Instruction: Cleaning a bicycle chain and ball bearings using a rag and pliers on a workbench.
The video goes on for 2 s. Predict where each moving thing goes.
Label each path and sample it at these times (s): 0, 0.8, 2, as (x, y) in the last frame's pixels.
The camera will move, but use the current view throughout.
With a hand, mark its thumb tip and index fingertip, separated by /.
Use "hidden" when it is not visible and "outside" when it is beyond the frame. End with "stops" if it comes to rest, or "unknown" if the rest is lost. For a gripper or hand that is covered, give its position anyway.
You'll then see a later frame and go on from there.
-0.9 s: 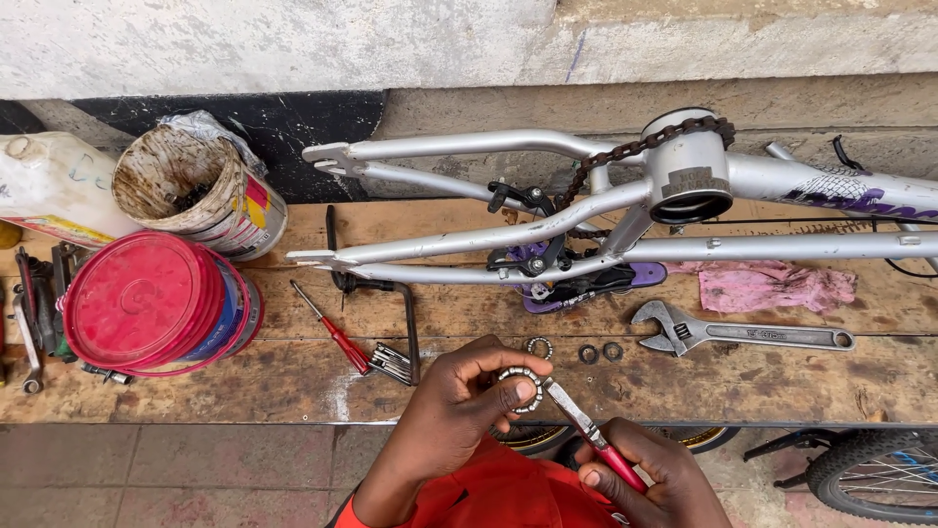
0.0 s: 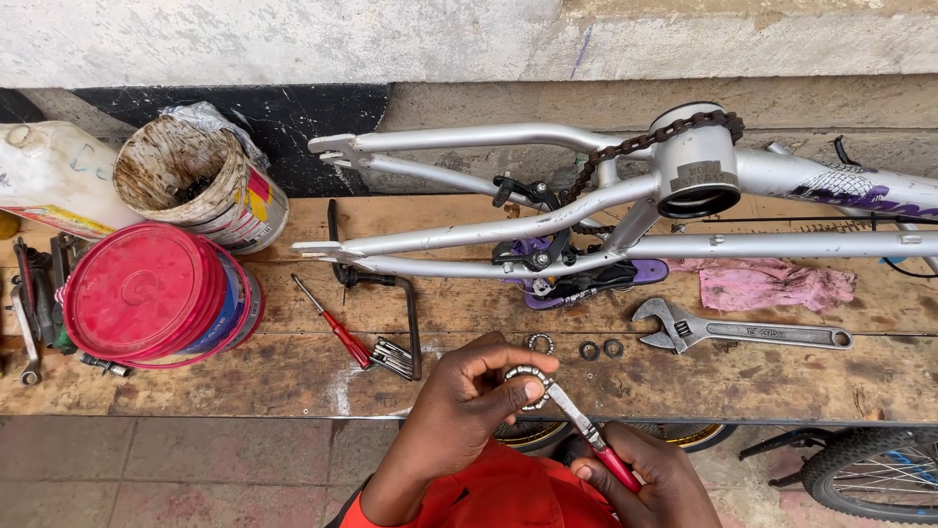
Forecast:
caged ball bearing ring: (526, 389) (524, 391) (438, 368)
red-handled pliers: (596, 440) (596, 442) (630, 409)
left hand: (538, 381)/(553, 363) (537, 384)/(550, 369) (425, 315)/(443, 356)
right hand: (574, 458)/(577, 465) (582, 463)/(584, 470) (611, 430)/(617, 442)

